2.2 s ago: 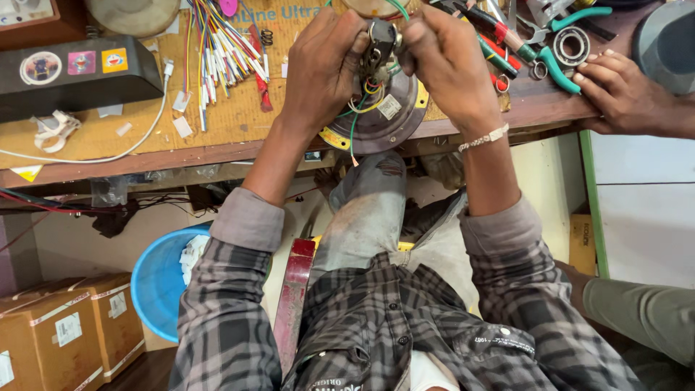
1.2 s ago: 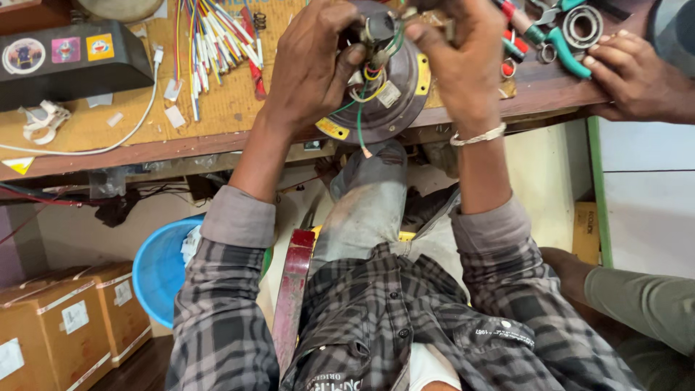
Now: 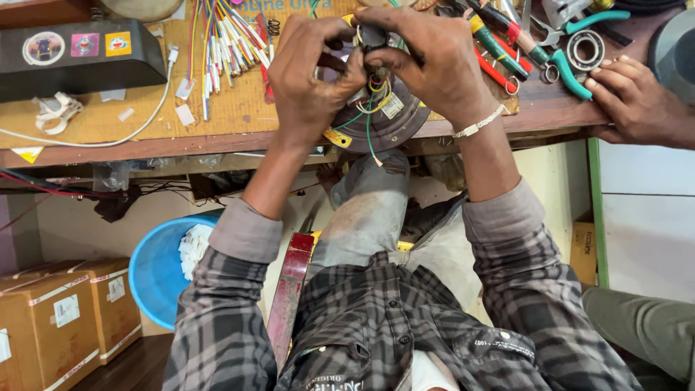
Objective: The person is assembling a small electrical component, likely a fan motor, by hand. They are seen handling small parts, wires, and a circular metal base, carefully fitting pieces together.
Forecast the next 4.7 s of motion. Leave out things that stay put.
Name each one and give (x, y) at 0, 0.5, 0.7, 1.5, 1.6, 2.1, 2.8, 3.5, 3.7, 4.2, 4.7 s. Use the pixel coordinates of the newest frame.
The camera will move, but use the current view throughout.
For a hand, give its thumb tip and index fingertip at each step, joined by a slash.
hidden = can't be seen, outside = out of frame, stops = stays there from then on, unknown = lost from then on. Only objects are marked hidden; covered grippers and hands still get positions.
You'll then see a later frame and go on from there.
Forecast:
round fan motor with shaft, capacitor and wires: (375, 93) (369, 88) (368, 86) (362, 84) (366, 83) (382, 80) (386, 90) (378, 90) (380, 89) (378, 89) (374, 89)
small metal bolt: hidden hidden hidden hidden hidden hidden (491, 66) (409, 30) (399, 33) (392, 44) (401, 48)
left hand: (360, 51)/(343, 34) (360, 41)/(344, 8) (363, 37)/(346, 4) (264, 58)/(251, 42) (291, 57)/(275, 38) (380, 45)/(377, 33) (394, 62)/(373, 31) (387, 59)/(371, 22) (386, 57)/(370, 22) (377, 57)/(358, 22) (366, 60)/(370, 19)
right hand: (372, 58)/(372, 16) (381, 30)/(388, 8) (381, 32)/(387, 8) (397, 42)/(412, 30) (399, 42)/(420, 29) (438, 21)/(440, 32) (488, 74)/(493, 59) (419, 32)/(416, 25) (408, 39)/(408, 29) (398, 50)/(401, 38) (404, 45)/(407, 41)

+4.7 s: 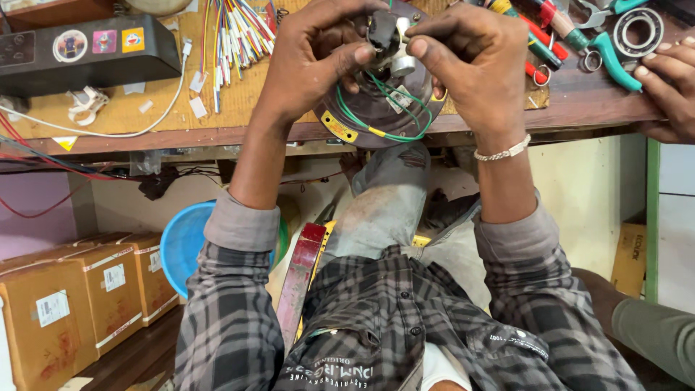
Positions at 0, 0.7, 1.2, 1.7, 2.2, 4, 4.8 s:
round fan motor with shaft, capacitor and wires: (379, 83) (377, 83) (378, 79) (374, 81) (359, 80) (383, 84) (393, 82)
small metal bolt: (407, 39) hidden hidden (405, 23) (390, 9) hidden (395, 44)
left hand: (370, 52)/(376, 8) (374, 50)/(372, 6) (384, 48)/(368, 8) (385, 54)/(359, 15) (366, 48)/(339, 22) (382, 62)/(374, 17) (379, 50)/(361, 8)
right hand: (411, 36)/(414, 31) (408, 37)/(412, 35) (408, 27)/(413, 25) (417, 12)/(418, 10) (387, 8)/(399, 5) (438, 27)/(441, 23) (486, 65)/(495, 52)

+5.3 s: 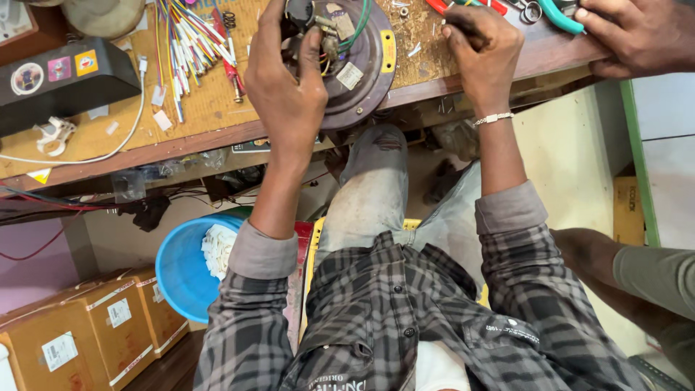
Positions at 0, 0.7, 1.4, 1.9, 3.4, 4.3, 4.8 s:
round fan motor with shaft, capacitor and wires: (331, 62) (333, 61) (318, 62) (305, 59) (294, 58) (307, 60) (337, 55)
small metal bolt: (325, 22) (326, 14) (329, 13) (323, 11) stops
right hand: (449, 27)/(453, 13) (427, 35)/(429, 20) (380, 15)/outside (338, 23)/(341, 5) (377, 25)/(337, 15) (363, 21)/outside (366, 27)/(350, 1)

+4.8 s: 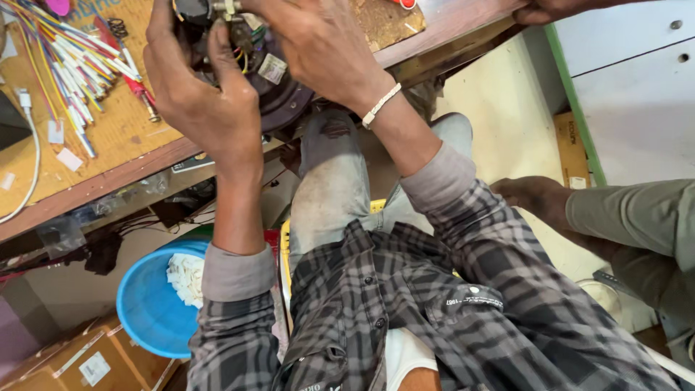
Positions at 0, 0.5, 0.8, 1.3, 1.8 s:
round fan motor with shaft, capacitor and wires: (255, 60) (231, 63) (217, 69) (214, 69) (208, 71)
small metal bolt: (227, 8) (223, 15) (221, 19) outside hidden
left hand: (218, 30)/outside (212, 37)/(158, 15) (203, 36)/(151, 9) (186, 36)/(156, 11) (184, 37)/(153, 15)
right hand: (281, 23)/outside (294, 22)/outside (286, 15)/outside (279, 3)/outside (282, 15)/outside

